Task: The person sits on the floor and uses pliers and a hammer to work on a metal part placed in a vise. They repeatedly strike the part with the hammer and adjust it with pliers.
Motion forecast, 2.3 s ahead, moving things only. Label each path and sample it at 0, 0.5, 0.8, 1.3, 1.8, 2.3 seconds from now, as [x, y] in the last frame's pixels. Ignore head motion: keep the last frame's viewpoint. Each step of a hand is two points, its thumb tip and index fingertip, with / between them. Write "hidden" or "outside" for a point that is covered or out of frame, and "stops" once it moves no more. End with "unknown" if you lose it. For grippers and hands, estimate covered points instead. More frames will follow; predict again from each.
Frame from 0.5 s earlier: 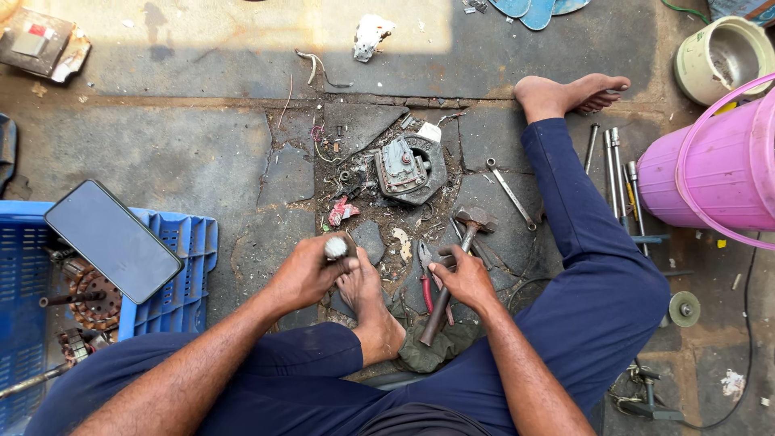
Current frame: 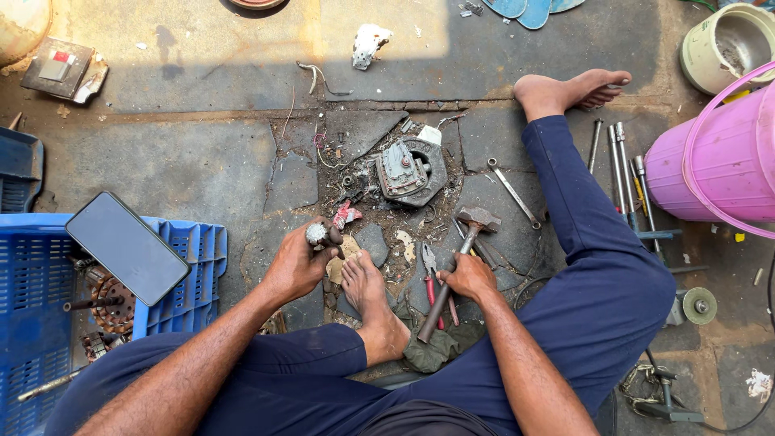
metal chisel with mushroomed head: [321, 236] [306, 223] [308, 212] [331, 212] [345, 191] [391, 163]
left hand: [338, 249]/[334, 240] [324, 231]/[319, 224] [325, 214]/[317, 208] [340, 214]/[341, 216] [361, 195]/[357, 196] [404, 165]/[403, 163]
right hand: [438, 275]/[457, 271] [438, 275]/[456, 265] [434, 274]/[452, 264] [434, 271]/[447, 263] [432, 269]/[444, 262] [428, 268]/[439, 262]

